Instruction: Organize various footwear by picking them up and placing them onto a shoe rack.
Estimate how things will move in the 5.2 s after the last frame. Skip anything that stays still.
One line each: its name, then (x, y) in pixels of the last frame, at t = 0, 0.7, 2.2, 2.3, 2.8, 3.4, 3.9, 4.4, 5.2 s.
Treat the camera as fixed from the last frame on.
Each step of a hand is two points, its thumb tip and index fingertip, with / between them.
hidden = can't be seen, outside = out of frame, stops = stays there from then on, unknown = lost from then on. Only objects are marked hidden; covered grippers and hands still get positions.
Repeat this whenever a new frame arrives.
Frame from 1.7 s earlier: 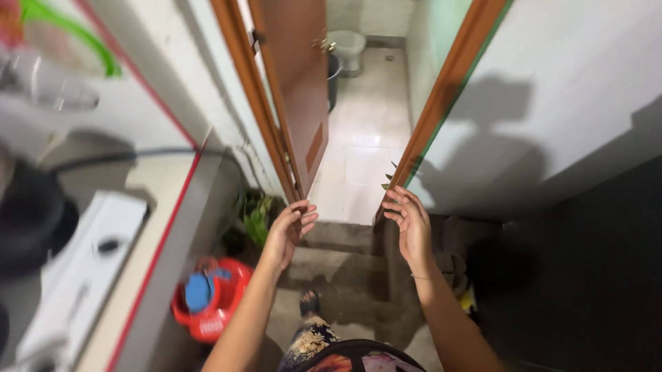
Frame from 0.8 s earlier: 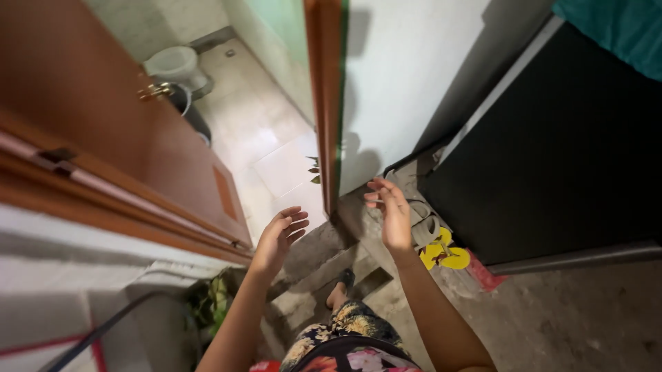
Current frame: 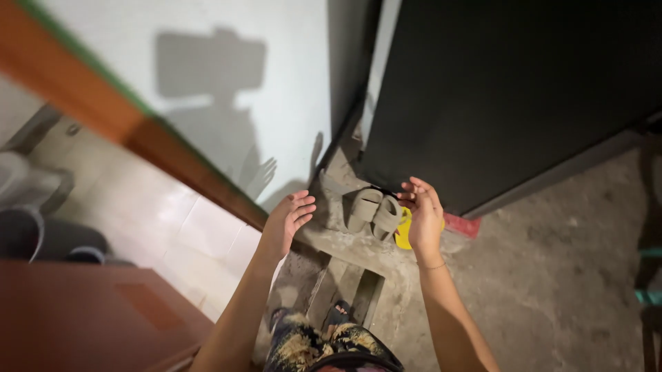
grey slide sandal: (363, 210) (363, 210) (346, 196) (339, 192) (326, 182) (328, 181) (326, 181) (326, 179) (342, 181)
grey slide sandal: (387, 218) (387, 218) (387, 218) (387, 218) (387, 218) (375, 211) (347, 195) (346, 192) (358, 191)
yellow flip-flop: (404, 229) (404, 229) (404, 229) (404, 229) (404, 229) (404, 229) (404, 229) (404, 229) (399, 215)
left hand: (295, 201)/(306, 193) (332, 195)/(341, 193) (340, 203)/(344, 194) (333, 197)/(337, 190) (323, 188)/(326, 176) (339, 199)/(345, 189) (329, 194)/(334, 184) (331, 193)/(336, 184) (372, 213)/(381, 204)
right hand: (422, 189)/(414, 180) (396, 224)/(392, 216) (344, 198)/(347, 196) (337, 194)/(340, 192) (332, 188)/(335, 183) (366, 203)/(372, 205) (343, 194)/(348, 190) (343, 191)/(346, 186) (394, 211)/(401, 207)

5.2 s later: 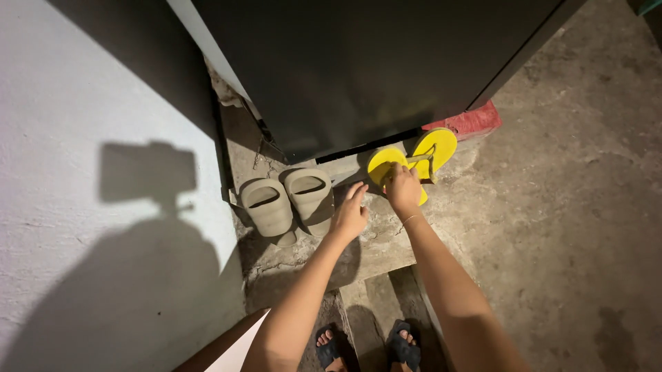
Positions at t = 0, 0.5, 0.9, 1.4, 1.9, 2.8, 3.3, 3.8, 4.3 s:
yellow flip-flop: (394, 177) (356, 186) (356, 184) (360, 186) (360, 186) (360, 186) (360, 186) (360, 186) hidden
yellow flip-flop: (430, 156) (430, 156) (430, 156) (431, 165) (411, 166) (404, 170) (394, 191) stops
left hand: (364, 208)/(365, 186) (352, 211)/(345, 189) (353, 214)/(348, 191) (381, 202)/(381, 178) (388, 203)/(385, 180) (403, 207)/(402, 182) (609, 236)/(635, 200) outside outside
right hand: (388, 179)/(395, 165) (354, 178)/(359, 173) (358, 178)/(359, 164) (431, 155)/(451, 145) (412, 165)/(415, 153) (416, 178)/(426, 163) outside outside unknown

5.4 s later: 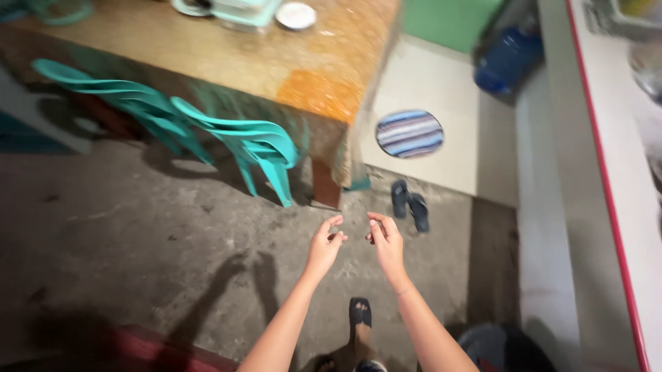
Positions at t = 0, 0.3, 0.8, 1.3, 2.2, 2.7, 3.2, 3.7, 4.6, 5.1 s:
left hand: (341, 234)/(340, 217) (302, 206)/(297, 191) (150, 231)/(141, 221) (12, 238)/(6, 230) outside outside outside outside outside outside
right hand: (372, 221)/(369, 215) (329, 185)/(324, 181) (161, 197)/(158, 196) outside outside outside outside outside outside outside

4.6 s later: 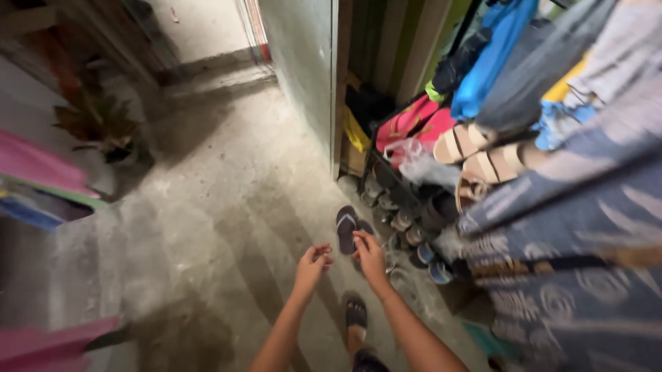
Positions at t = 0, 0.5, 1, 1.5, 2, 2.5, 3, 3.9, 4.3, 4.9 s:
dark flip-flop with grey strap: (346, 229) (346, 229) (346, 229) (349, 222) (349, 224) (325, 235) (248, 252) (224, 248) (218, 241) (212, 243)
dark flip-flop with grey strap: (365, 241) (365, 241) (365, 241) (365, 241) (365, 239) (342, 234) (261, 228) (242, 231) (230, 228) (230, 231)
left hand: (325, 255)/(328, 245) (327, 224)/(329, 219) (337, 217)/(339, 213) (343, 224)/(338, 214) (347, 226)/(339, 217) (324, 227)/(324, 227) (245, 248)/(243, 245) (224, 244)/(228, 244) (221, 236)/(225, 233) (219, 238)/(221, 234)
right hand: (357, 238)/(354, 233) (351, 208)/(350, 205) (359, 204)/(359, 201) (358, 218)/(362, 215) (356, 230)/(363, 224) (337, 228)/(339, 225) (260, 223)/(259, 213) (241, 227)/(240, 219) (233, 223)/(233, 215) (236, 225)/(237, 218)

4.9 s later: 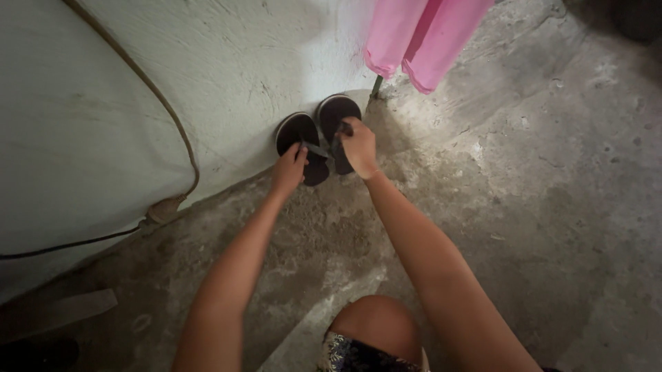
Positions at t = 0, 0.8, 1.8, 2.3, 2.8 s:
dark flip-flop with grey strap: (303, 149) (134, 286) hidden hidden hidden
dark flip-flop with grey strap: (340, 134) (155, 240) hidden hidden hidden
light grey strappy sandal: (516, 247) (516, 247) (516, 247) (473, 258) (444, 253)
light grey strappy sandal: (518, 305) (518, 305) (518, 305) (486, 300) (469, 295)
left hand: (305, 148)/(303, 143) (329, 161)/(320, 142) (515, 241)/(522, 224) (493, 253)/(489, 232) (471, 256)/(458, 244)
right hand: (339, 133)/(344, 120) (336, 151)/(337, 133) (574, 247)/(572, 239) (505, 280)/(526, 276) (492, 278)/(506, 276)

